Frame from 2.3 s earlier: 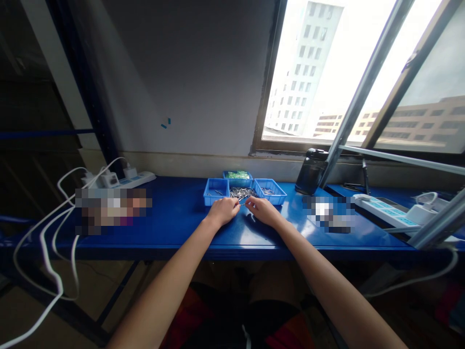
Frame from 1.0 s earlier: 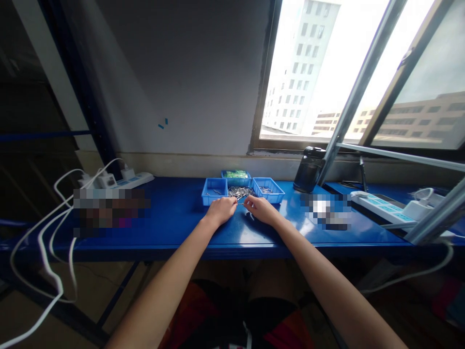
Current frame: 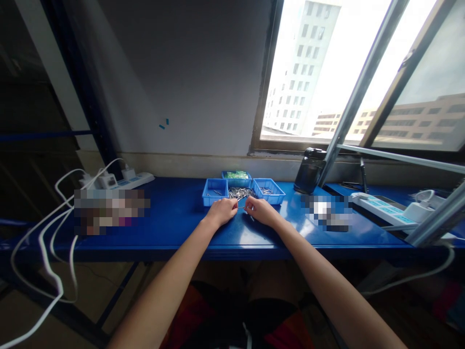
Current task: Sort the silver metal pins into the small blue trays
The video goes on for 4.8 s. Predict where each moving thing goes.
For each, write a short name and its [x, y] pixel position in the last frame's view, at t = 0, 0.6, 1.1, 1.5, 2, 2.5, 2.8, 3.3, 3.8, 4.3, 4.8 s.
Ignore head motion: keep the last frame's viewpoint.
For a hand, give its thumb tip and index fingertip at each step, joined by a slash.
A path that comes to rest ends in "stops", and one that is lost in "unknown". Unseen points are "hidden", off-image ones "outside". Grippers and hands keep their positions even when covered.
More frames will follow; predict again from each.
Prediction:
silver metal pin: [241, 200] [241, 201] [242, 201] [242, 202] [241, 201] [241, 200] [243, 201] [248, 197] [260, 191] hidden hidden
right hand: [246, 209]/[245, 208] [245, 206]/[244, 207] [245, 205]/[243, 209] [244, 205]/[243, 210] [245, 208]/[242, 206] [246, 206]/[245, 208] [247, 203]/[247, 210] [248, 201]/[247, 203] [261, 195]/[258, 191] [242, 207]/[238, 202] [240, 207]/[237, 198]

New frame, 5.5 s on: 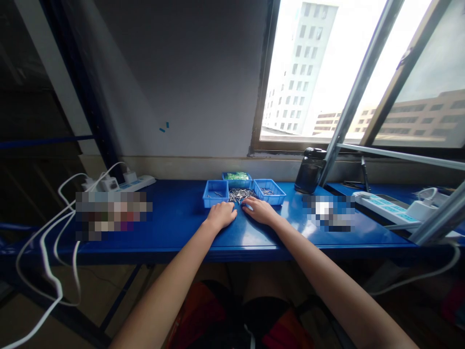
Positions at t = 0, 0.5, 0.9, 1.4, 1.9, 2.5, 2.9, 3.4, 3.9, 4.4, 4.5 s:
left hand: [236, 211]/[233, 209] [236, 211]/[233, 209] [235, 210]/[234, 203] [237, 209]/[235, 211] [239, 209]/[236, 211] [241, 207]/[242, 205] [241, 207]/[242, 205] [241, 210]/[240, 208] stops

